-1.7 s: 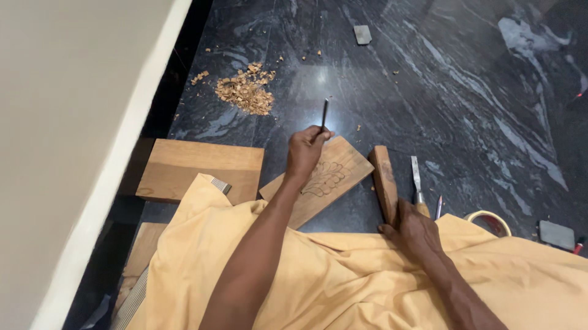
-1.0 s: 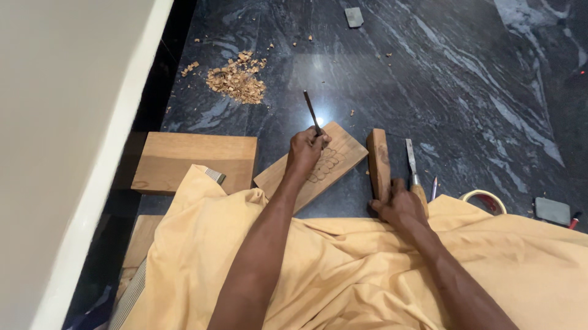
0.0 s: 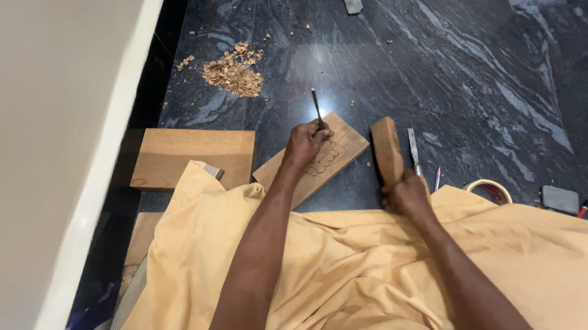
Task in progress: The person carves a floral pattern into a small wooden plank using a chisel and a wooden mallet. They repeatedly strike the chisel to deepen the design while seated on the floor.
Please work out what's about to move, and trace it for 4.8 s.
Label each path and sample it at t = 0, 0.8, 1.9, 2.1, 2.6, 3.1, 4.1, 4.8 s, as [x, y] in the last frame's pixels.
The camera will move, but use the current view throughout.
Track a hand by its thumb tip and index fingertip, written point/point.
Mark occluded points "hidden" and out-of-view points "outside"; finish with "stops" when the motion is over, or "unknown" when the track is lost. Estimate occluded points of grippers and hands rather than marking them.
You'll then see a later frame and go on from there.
thin dark metal carving chisel: [318, 112] [313, 118] [309, 111] [311, 110] [312, 109] [338, 122] [302, 109] [320, 107]
wooden block mallet: [390, 159] [446, 121] [424, 152] [423, 152] [421, 151] [390, 110] [419, 156] [410, 161]
left hand: [328, 129]/[331, 132] [327, 129]/[331, 131] [320, 129]/[328, 130] [321, 130]/[328, 131] [321, 128]/[329, 131] [330, 129]/[327, 141] [311, 126]/[315, 127] [321, 129]/[326, 128]
right hand: [387, 185]/[391, 181] [417, 163]/[440, 150] [405, 185]/[421, 179] [405, 185]/[420, 178] [404, 187]/[419, 176] [398, 153]/[418, 125] [402, 190]/[418, 183] [396, 193]/[410, 182]

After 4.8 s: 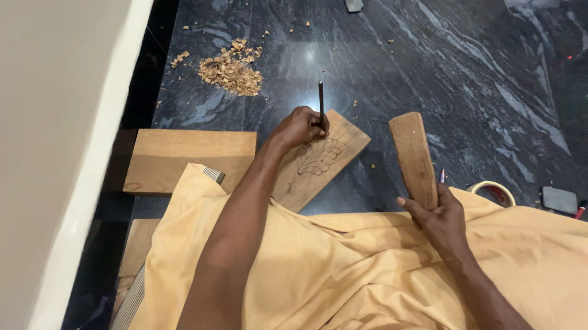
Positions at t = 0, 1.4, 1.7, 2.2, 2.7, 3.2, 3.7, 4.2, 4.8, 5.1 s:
thin dark metal carving chisel: [322, 108] [319, 105] [320, 105] [335, 125] [335, 130] [298, 107] [303, 107] [330, 127] [276, 109] [288, 109]
wooden block mallet: [415, 166] [405, 170] [403, 171] [494, 89] [386, 128] [421, 158] [412, 162] [376, 129] [414, 160] [410, 159]
left hand: [323, 132]/[327, 131] [321, 132]/[325, 132] [321, 133]/[324, 133] [321, 133]/[320, 139] [321, 137]/[323, 140] [311, 128]/[316, 128] [313, 128]/[318, 129] [323, 132]/[326, 145] [303, 122]/[305, 118] [307, 126]/[310, 124]
right hand: [401, 199]/[415, 188] [393, 205]/[407, 191] [393, 207]/[408, 191] [443, 149]/[481, 145] [392, 164]/[417, 146] [410, 186]/[419, 188] [404, 191]/[414, 188] [395, 160]/[417, 138] [409, 189]/[423, 187] [404, 189]/[421, 192]

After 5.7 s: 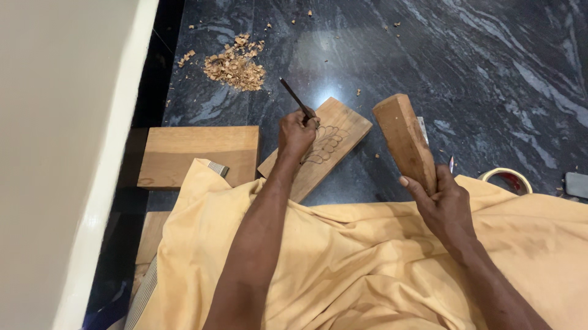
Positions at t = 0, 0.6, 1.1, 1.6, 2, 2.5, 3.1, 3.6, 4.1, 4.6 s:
thin dark metal carving chisel: [300, 103] [328, 113] [333, 112] [322, 96] [290, 98] [302, 99] [303, 98] [325, 117] [326, 123] [279, 97]
wooden block mallet: [407, 149] [456, 87] [371, 105] [387, 156] [386, 161] [386, 158] [384, 159] [411, 116] [362, 116] [404, 155]
left hand: [311, 119]/[316, 117] [323, 123]/[325, 123] [325, 124]/[326, 125] [327, 116]/[328, 113] [309, 116]/[313, 114] [311, 121]/[318, 121] [313, 123]/[321, 121] [314, 124]/[315, 133] [315, 127]/[319, 134] [301, 111]/[305, 113]
right hand: [404, 180]/[425, 184] [430, 143]/[460, 142] [382, 142]/[410, 132] [387, 183]/[398, 186] [384, 181]/[390, 187] [384, 180]/[391, 188] [383, 180]/[391, 190] [404, 163]/[428, 154] [372, 155]/[390, 133] [397, 180]/[403, 185]

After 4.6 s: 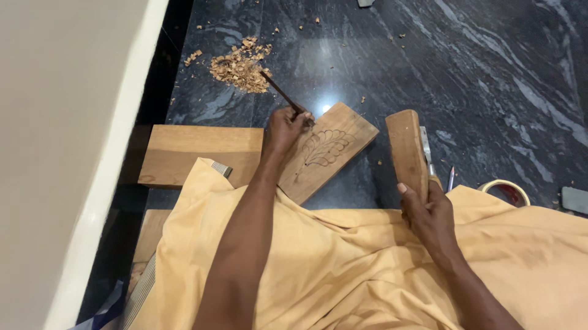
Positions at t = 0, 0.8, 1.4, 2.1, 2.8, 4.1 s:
thin dark metal carving chisel: [287, 98] [306, 99] [304, 100] [327, 109] [284, 104] [332, 114]
wooden block mallet: [409, 160] [398, 162] [424, 138] [444, 121] [420, 159] [554, 86]
left hand: [308, 112]/[312, 115] [320, 117]/[320, 122] [319, 117]/[319, 122] [329, 118]/[326, 122] [305, 113]/[309, 117] [327, 125]/[326, 126]
right hand: [401, 184]/[406, 190] [392, 189]/[402, 194] [415, 177]/[429, 173] [429, 166]/[446, 163] [412, 186]/[428, 189] [424, 129]/[457, 117]

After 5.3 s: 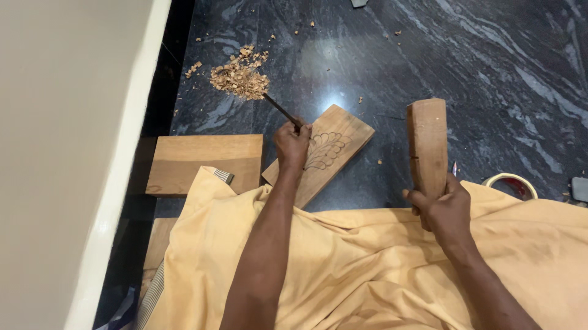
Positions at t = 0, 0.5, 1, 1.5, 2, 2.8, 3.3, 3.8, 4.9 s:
thin dark metal carving chisel: [286, 114] [290, 109] [301, 107] [326, 122] [328, 116] [297, 103] [299, 102] [295, 100] [295, 110]
wooden block mallet: [428, 159] [452, 149] [438, 148] [374, 107] [437, 139] [422, 139] [413, 142] [408, 145] [401, 138]
left hand: [308, 124]/[309, 127] [311, 120]/[313, 124] [316, 122]/[316, 123] [323, 125]/[326, 133] [323, 130]/[326, 126] [313, 118]/[317, 118] stops
right hand: [408, 191]/[421, 181] [424, 179]/[431, 180] [416, 183]/[429, 174] [413, 123]/[416, 111] [423, 175]/[440, 163] [410, 174]/[428, 157] [404, 177]/[421, 162] [402, 181]/[417, 164] [403, 177]/[421, 153]

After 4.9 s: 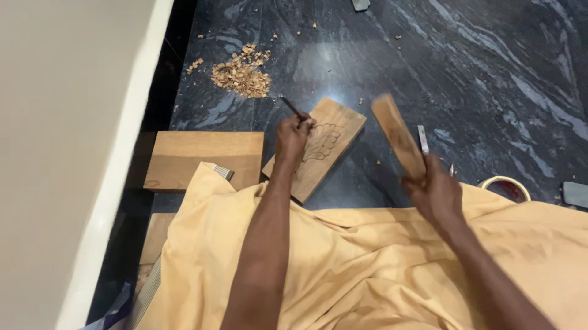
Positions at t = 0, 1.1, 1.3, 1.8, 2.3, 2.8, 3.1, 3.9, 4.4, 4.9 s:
thin dark metal carving chisel: [297, 112] [297, 107] [296, 104] [296, 105] [297, 105] [306, 108] [316, 116] [272, 102] [286, 106] [289, 105]
wooden block mallet: [401, 142] [383, 178] [383, 176] [382, 177] [381, 176] [401, 138] [449, 58] [409, 160] [399, 162] [397, 162]
left hand: [313, 120]/[316, 120] [306, 127]/[311, 129] [304, 126]/[310, 129] [305, 127]/[309, 129] [307, 128]/[310, 130] [304, 127]/[310, 136] [305, 127]/[309, 135] [294, 121]/[296, 118] [301, 124]/[305, 123] [300, 125]/[305, 124]
right hand: [402, 180]/[421, 158] [378, 209]/[387, 204] [378, 208]/[388, 203] [377, 208]/[386, 203] [377, 207]/[386, 200] [390, 176]/[412, 158] [404, 92]/[437, 70] [400, 195]/[421, 181] [390, 196]/[409, 186] [389, 197]/[408, 186]

